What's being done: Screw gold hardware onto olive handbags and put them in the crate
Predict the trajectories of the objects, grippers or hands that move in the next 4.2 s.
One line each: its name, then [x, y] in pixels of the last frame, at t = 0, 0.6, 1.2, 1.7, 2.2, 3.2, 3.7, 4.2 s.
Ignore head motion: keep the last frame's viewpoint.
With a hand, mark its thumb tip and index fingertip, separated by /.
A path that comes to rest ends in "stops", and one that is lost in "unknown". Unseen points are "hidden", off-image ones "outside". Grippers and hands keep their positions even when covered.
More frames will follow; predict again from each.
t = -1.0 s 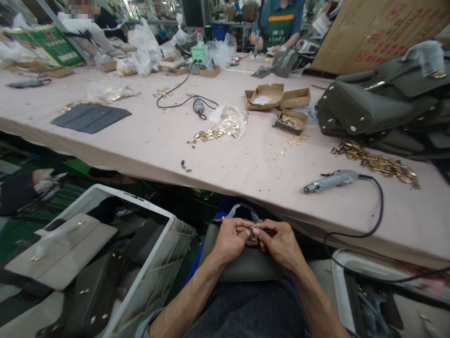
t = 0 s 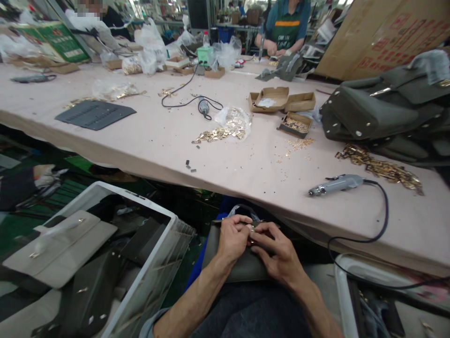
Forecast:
olive handbag: [247, 263] [257, 266] [257, 263] [255, 264] [254, 261] [225, 227] hidden hidden
gold clasp fitting: [251, 231] [259, 225] [259, 225] [256, 225] [256, 224] hidden hidden hidden
right hand: [256, 245]/[248, 235] [262, 217]/[258, 225] [261, 224]/[256, 225] [258, 222]/[255, 223] [259, 221]/[257, 222] [235, 202]/[242, 209] [194, 141]/[192, 141] [196, 138]/[198, 138]

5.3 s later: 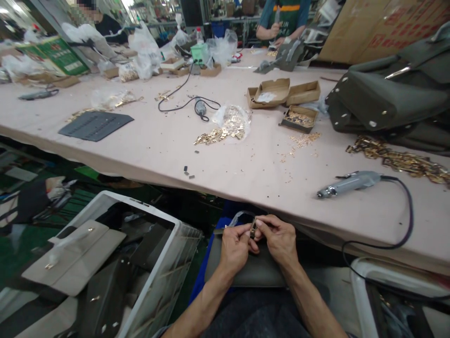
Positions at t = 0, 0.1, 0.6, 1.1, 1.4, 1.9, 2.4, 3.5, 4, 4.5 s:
olive handbag: [254, 265] [255, 265] [254, 264] [254, 266] [257, 269] [258, 270] [254, 268] [262, 255] [266, 250] [264, 247]
grey electric screwdriver: [350, 183] [350, 183] [350, 183] [350, 183] [350, 183] [350, 183] [350, 183] [402, 186] hidden hidden
left hand: [253, 230]/[261, 231] [253, 231]/[261, 229] [253, 232]/[261, 227] [255, 230]/[261, 234] [256, 232]/[259, 229] [253, 232]/[257, 228] [253, 230]/[256, 230] [252, 227]/[250, 227] [253, 224]/[251, 225] [252, 223]/[251, 224]
right hand: [257, 221]/[255, 219] [259, 221]/[256, 219] [258, 222]/[255, 219] [256, 222]/[254, 220] [259, 230]/[251, 223] [256, 228]/[247, 223] [253, 227]/[247, 232] [377, 169]/[377, 168] unknown

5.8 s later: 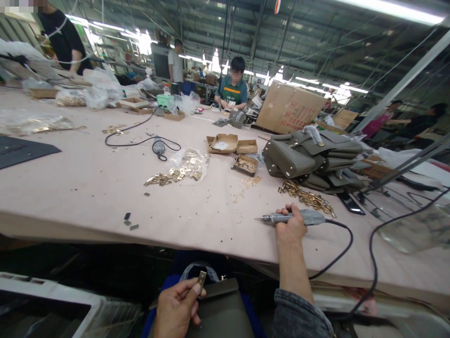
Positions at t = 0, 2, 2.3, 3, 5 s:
olive handbag: [215, 314] outside outside outside [214, 324]
grey electric screwdriver: [295, 218] [234, 302] [250, 291] [235, 299] hidden
small gold hardware plate: [202, 278] [200, 309] [206, 297] [200, 298] [204, 277]
left hand: [203, 283]/[203, 283] [209, 301]/[207, 317] [209, 298]/[210, 304] [204, 301]/[206, 308] [207, 281]/[206, 283]
right hand: [292, 202]/[295, 210] [204, 298]/[208, 291] [224, 278]/[228, 271] [208, 286]/[214, 274] unknown

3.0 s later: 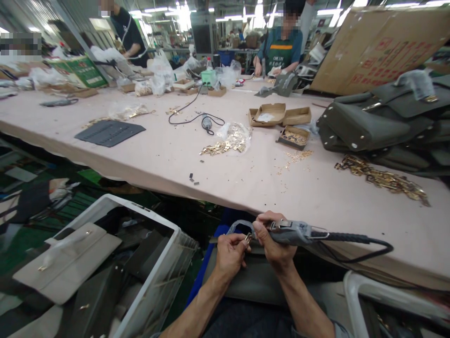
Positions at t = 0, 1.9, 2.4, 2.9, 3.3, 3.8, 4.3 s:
olive handbag: [253, 277] [258, 259] [258, 258] [258, 258] [258, 259] [251, 263] [252, 265]
grey electric screwdriver: [287, 233] hidden [332, 180] [331, 179] [330, 179] [354, 201] [291, 231]
small gold hardware plate: [248, 238] [249, 227] [248, 227] [249, 227] [249, 228] [250, 227] [249, 231]
left hand: [252, 240]/[253, 246] [253, 229]/[251, 231] [252, 229]/[251, 232] [252, 229]/[251, 233] [253, 230]/[251, 233] [251, 231]/[252, 231] [247, 233]/[251, 233]

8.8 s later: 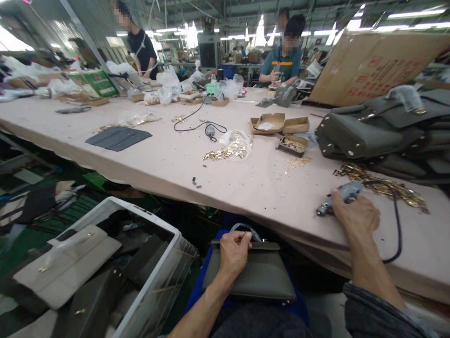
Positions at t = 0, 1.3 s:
olive handbag: [251, 272] [281, 283]
grey electric screwdriver: [340, 198] [378, 210]
small gold hardware plate: [248, 236] [281, 246]
left hand: [250, 232]/[252, 246] [280, 247]/[274, 238]
right hand: [333, 191]/[348, 199] [297, 291]/[294, 275]

